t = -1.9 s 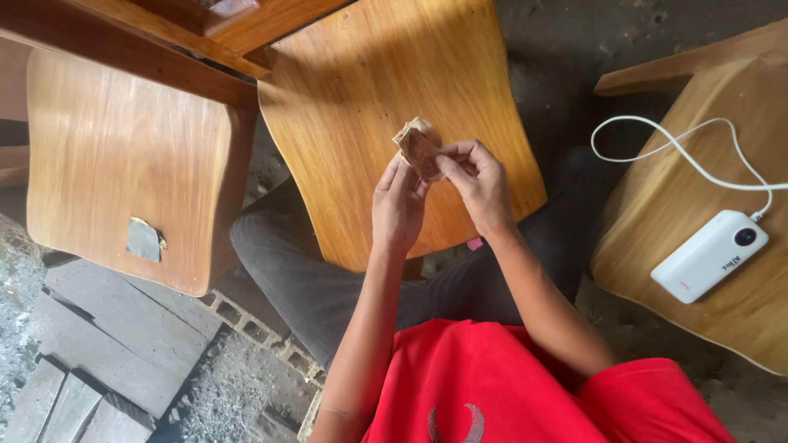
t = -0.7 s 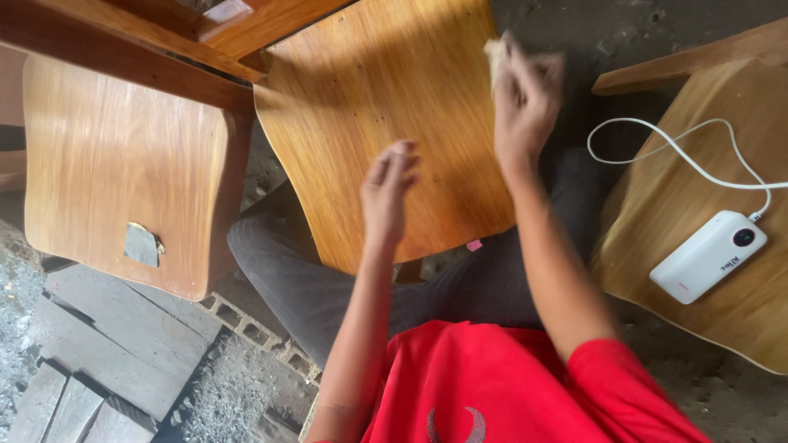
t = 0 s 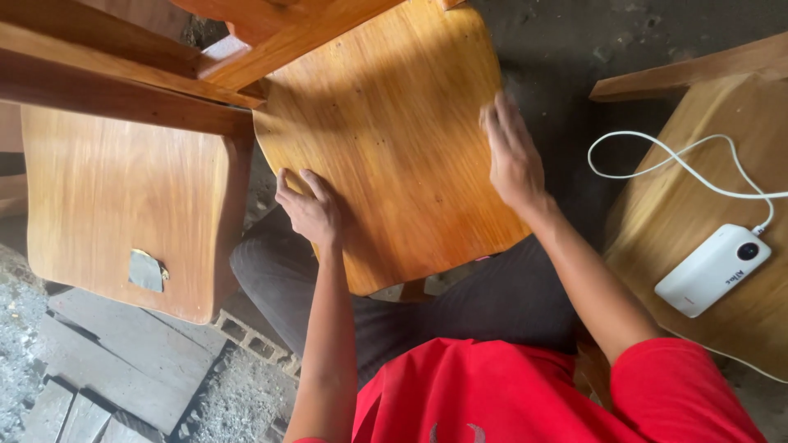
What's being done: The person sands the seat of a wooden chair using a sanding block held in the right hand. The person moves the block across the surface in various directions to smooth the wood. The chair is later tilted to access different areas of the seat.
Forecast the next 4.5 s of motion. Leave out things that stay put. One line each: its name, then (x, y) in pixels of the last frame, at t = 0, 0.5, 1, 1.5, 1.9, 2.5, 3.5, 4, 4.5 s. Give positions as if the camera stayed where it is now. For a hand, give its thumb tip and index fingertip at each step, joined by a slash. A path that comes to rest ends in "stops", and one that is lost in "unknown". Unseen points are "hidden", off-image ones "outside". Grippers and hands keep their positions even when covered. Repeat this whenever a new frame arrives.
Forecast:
folded beige sandpaper pad: (492, 113) (508, 103) (486, 63) (482, 31) (475, 3) (504, 70) (519, 147) (523, 159) (498, 118)
right hand: (498, 135)/(489, 107) (510, 120)/(506, 98) (508, 93)/(490, 60) (499, 56)/(489, 23) (492, 21)/outside (510, 101)/(503, 69) (528, 168)/(517, 142) (537, 183)/(522, 158) (488, 154)/(495, 116)

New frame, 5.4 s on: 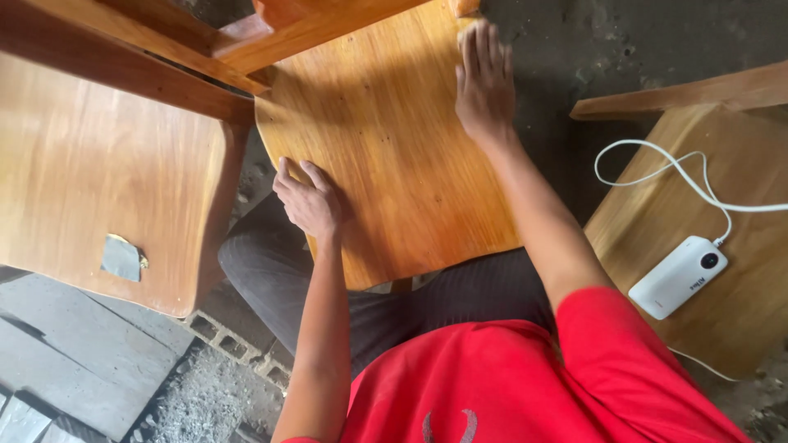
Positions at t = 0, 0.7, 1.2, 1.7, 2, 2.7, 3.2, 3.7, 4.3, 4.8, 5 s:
folded beige sandpaper pad: (474, 34) (444, 47) (464, 65) (454, 43) (456, 99) (434, 17) (437, 23) (431, 41) (445, 56) (441, 41) (438, 37)
right hand: (461, 65)/(472, 27) (454, 74)/(443, 37) (468, 77)/(472, 52) (451, 66)/(444, 41) (453, 118)/(445, 92) (435, 28)/outside (442, 36)/(432, 10) (456, 36)/(451, 27) (453, 76)/(439, 52) (447, 57)/(432, 27) (452, 55)/(446, 25)

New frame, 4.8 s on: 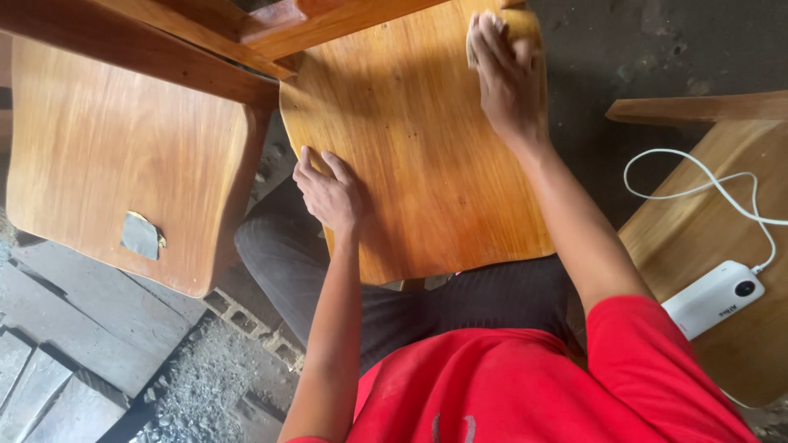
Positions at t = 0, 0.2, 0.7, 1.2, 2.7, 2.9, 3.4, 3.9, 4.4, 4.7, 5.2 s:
folded beige sandpaper pad: (483, 34) (480, 31) (478, 17) (483, 15) (523, 53) (524, 28) (526, 23) (476, 18) (447, 91) (424, 54) (401, 32)
right hand: (487, 53)/(475, 19) (493, 51)/(490, 19) (508, 25)/outside (496, 28)/outside (531, 84)/(518, 47) (519, 62)/(521, 24) (518, 48)/(526, 11) (469, 44)/(464, 9) (443, 119)/(431, 88) (425, 88)/(412, 54) (431, 72)/(391, 29)

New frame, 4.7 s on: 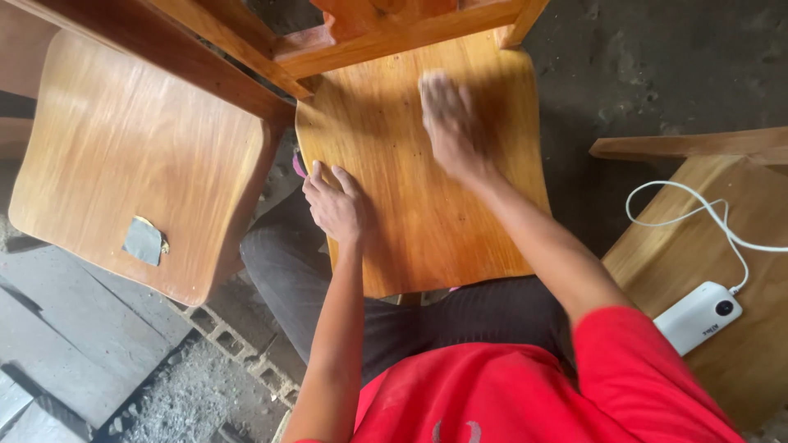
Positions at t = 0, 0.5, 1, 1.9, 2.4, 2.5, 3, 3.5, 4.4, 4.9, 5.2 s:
folded beige sandpaper pad: (432, 86) (413, 66) (409, 60) (394, 159) (381, 128) (380, 84) (355, 148) (322, 85) (336, 76) (350, 78) (364, 109)
left hand: (335, 170)/(317, 163) (336, 169)/(316, 163) (337, 169)/(316, 162) (335, 170)/(315, 164) (326, 173)/(299, 165) (327, 173)/(301, 166) (265, 257)/(260, 244) (255, 250)/(253, 240) (260, 246)/(259, 238) (258, 247)/(240, 236) (257, 249)/(243, 229)
right hand: (432, 115)/(422, 85) (438, 102)/(404, 64) (423, 71)/(403, 37) (416, 184)/(384, 163) (385, 153)/(374, 134) (378, 104)/(374, 73) (382, 167)/(342, 150) (347, 106)/(317, 83) (332, 81)/(329, 59) (349, 96)/(340, 70) (367, 133)/(349, 112)

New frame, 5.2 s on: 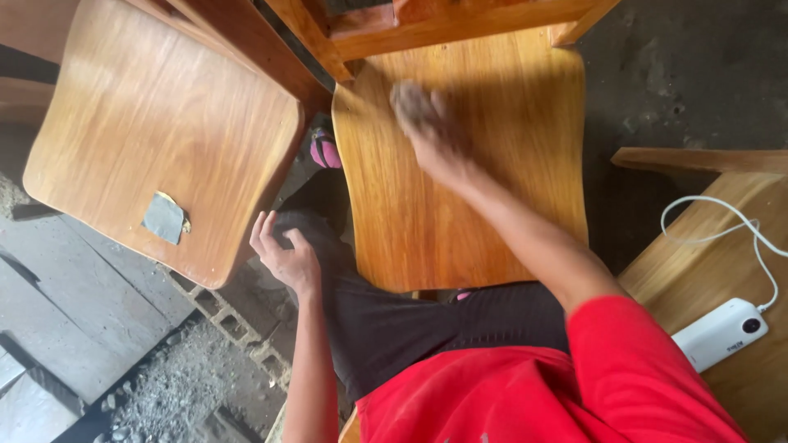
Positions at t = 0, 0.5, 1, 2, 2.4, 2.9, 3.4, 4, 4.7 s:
folded beige sandpaper pad: (408, 97) (441, 117) (465, 244) (421, 98) (411, 205) (384, 226) (374, 133) (399, 185) (439, 151)
left hand: (284, 235)/(272, 212) (289, 232)/(286, 213) (289, 229)/(287, 211) (302, 231)/(295, 217) (419, 220)/(413, 209) (380, 241)/(385, 226) (353, 179)/(380, 135) (392, 224)/(408, 191) (433, 193)/(444, 155)
right hand: (408, 123)/(392, 100) (449, 146)/(427, 120) (476, 274)/(461, 253) (430, 108)/(419, 105) (435, 204)/(430, 203) (543, 179)/(540, 162) (541, 186)/(537, 170) (542, 184)/(539, 169) (567, 203)/(564, 185)

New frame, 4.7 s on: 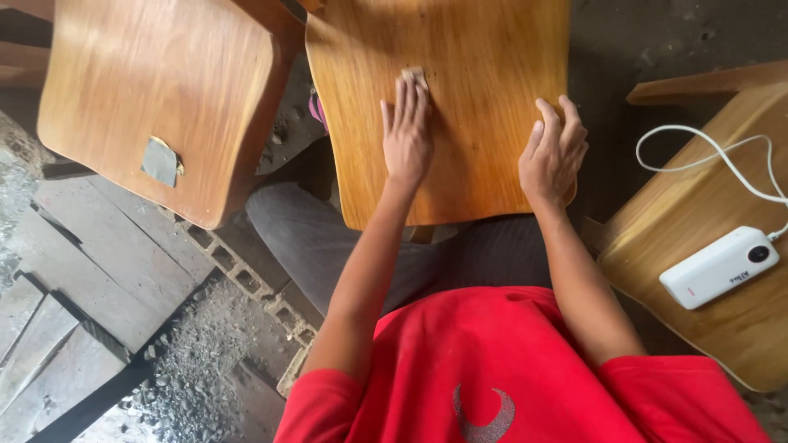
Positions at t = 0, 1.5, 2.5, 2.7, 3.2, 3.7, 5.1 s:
folded beige sandpaper pad: (414, 81) (503, 87) (557, 110) (574, 181) (548, 200) (511, 109) (559, 57)
left hand: (412, 129)/(419, 85) (502, 120)/(509, 94) (542, 146)/(566, 121) (554, 211)/(575, 194) (524, 228)/(548, 214) (494, 144)/(518, 120) (555, 104)/(571, 74)
right hand: (542, 122)/(540, 104) (592, 143)/(578, 140) (619, 171)/(603, 155) (608, 159)/(591, 146) (603, 154)/(587, 143) (600, 144)/(585, 135) (596, 141)/(580, 134)

